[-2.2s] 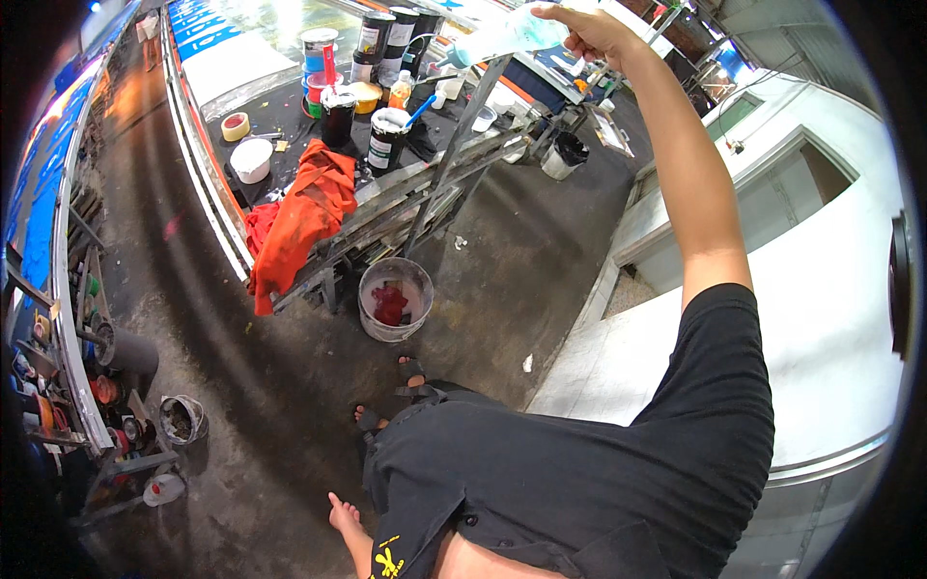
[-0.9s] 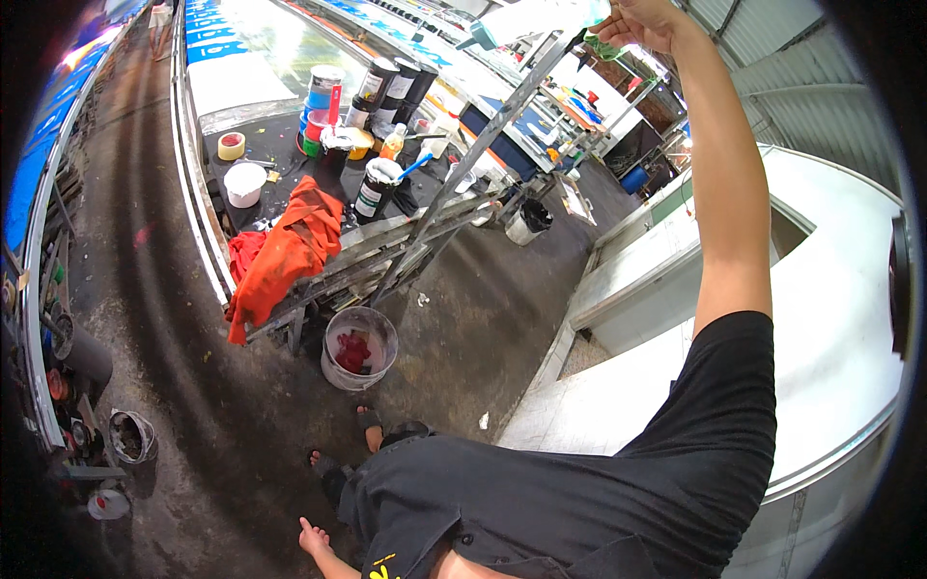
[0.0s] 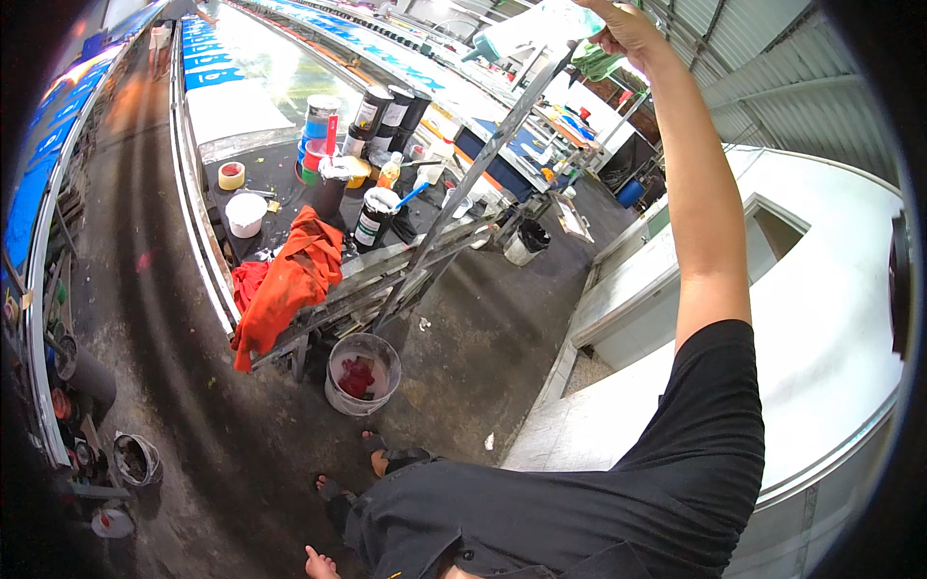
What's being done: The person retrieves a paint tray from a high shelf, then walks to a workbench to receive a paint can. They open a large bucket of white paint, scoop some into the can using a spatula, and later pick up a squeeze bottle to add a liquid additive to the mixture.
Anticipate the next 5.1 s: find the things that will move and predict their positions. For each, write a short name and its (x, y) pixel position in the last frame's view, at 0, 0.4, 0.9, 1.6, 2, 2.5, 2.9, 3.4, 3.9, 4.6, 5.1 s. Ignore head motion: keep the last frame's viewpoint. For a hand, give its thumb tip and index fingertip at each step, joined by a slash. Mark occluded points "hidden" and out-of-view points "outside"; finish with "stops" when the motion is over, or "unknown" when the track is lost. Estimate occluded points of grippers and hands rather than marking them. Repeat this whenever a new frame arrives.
translucent light-blue squeeze bottle: (539, 28) (539, 27) (526, 29) (350, 266) (288, 381) (281, 389) (314, 375) (460, 345) (584, 338) (640, 271) (662, 201)
left hand: (305, 544)/(318, 562) (298, 541)/(312, 558) (297, 536)/(310, 547) (291, 455)/(284, 448) (304, 390)/(307, 372) (281, 392)/(307, 387) (312, 387)/(323, 370) (460, 356)/(459, 357) (508, 370)/(505, 376) (483, 315)/(484, 326) (470, 269)/(470, 280)
right hand: outside/(579, 13) outside/(578, 15) (572, 0)/(562, 19) (405, 270)/(386, 268) (325, 367)/(318, 362) (315, 394)/(303, 364) (354, 396)/(351, 356) (494, 360)/(490, 341) (605, 342)/(596, 341) (662, 273)/(653, 276) (675, 187)/(676, 201)

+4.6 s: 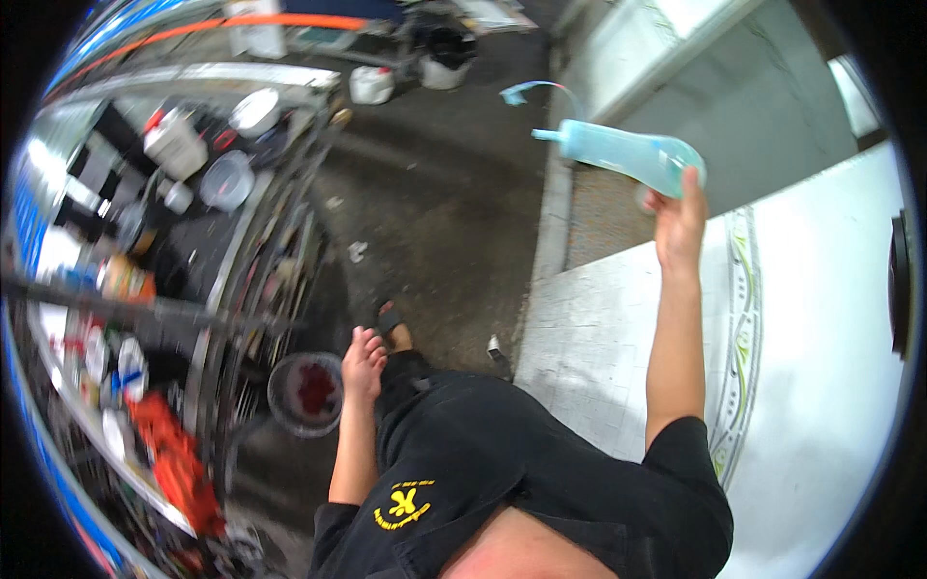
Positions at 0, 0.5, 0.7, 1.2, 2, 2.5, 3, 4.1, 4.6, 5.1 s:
translucent light-blue squeeze bottle: (632, 155) outside outside hidden hidden outside (483, 199) (536, 277) (344, 239) (241, 227)
black can of white paint with red spatula: (101, 356) (101, 356) (101, 356) (101, 356) (101, 356) (101, 356) (101, 356) (97, 370) (105, 473) (242, 523)
left hand: (356, 329)/(371, 331) (313, 246)/(328, 252) (314, 261)/(331, 267) (324, 261)/(339, 267) (314, 326)/(326, 325) (360, 430)/(374, 429) (238, 464)/(239, 459) (121, 354)/(108, 363) (123, 465)/(111, 463) (266, 515)/(249, 519)
right hand: (691, 169)/(667, 160) outside unknown

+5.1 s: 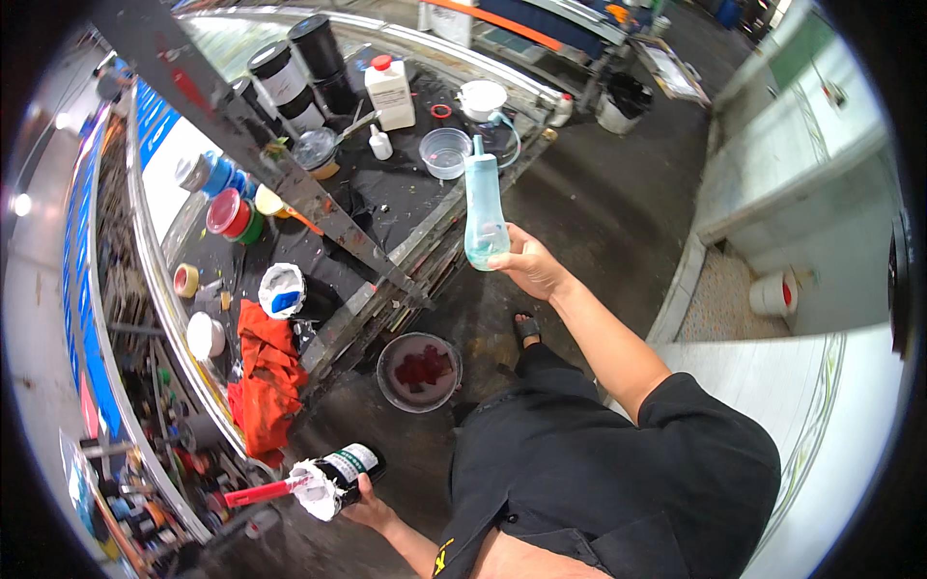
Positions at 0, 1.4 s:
translucent light-blue squeeze bottle: (484, 210) (352, 184)
black can of white paint with red spatula: (335, 479) (480, 281)
left hand: (358, 477)/(331, 473) (512, 287)/(468, 292)
right hand: (491, 262)/(482, 226) (391, 203)/(376, 188)

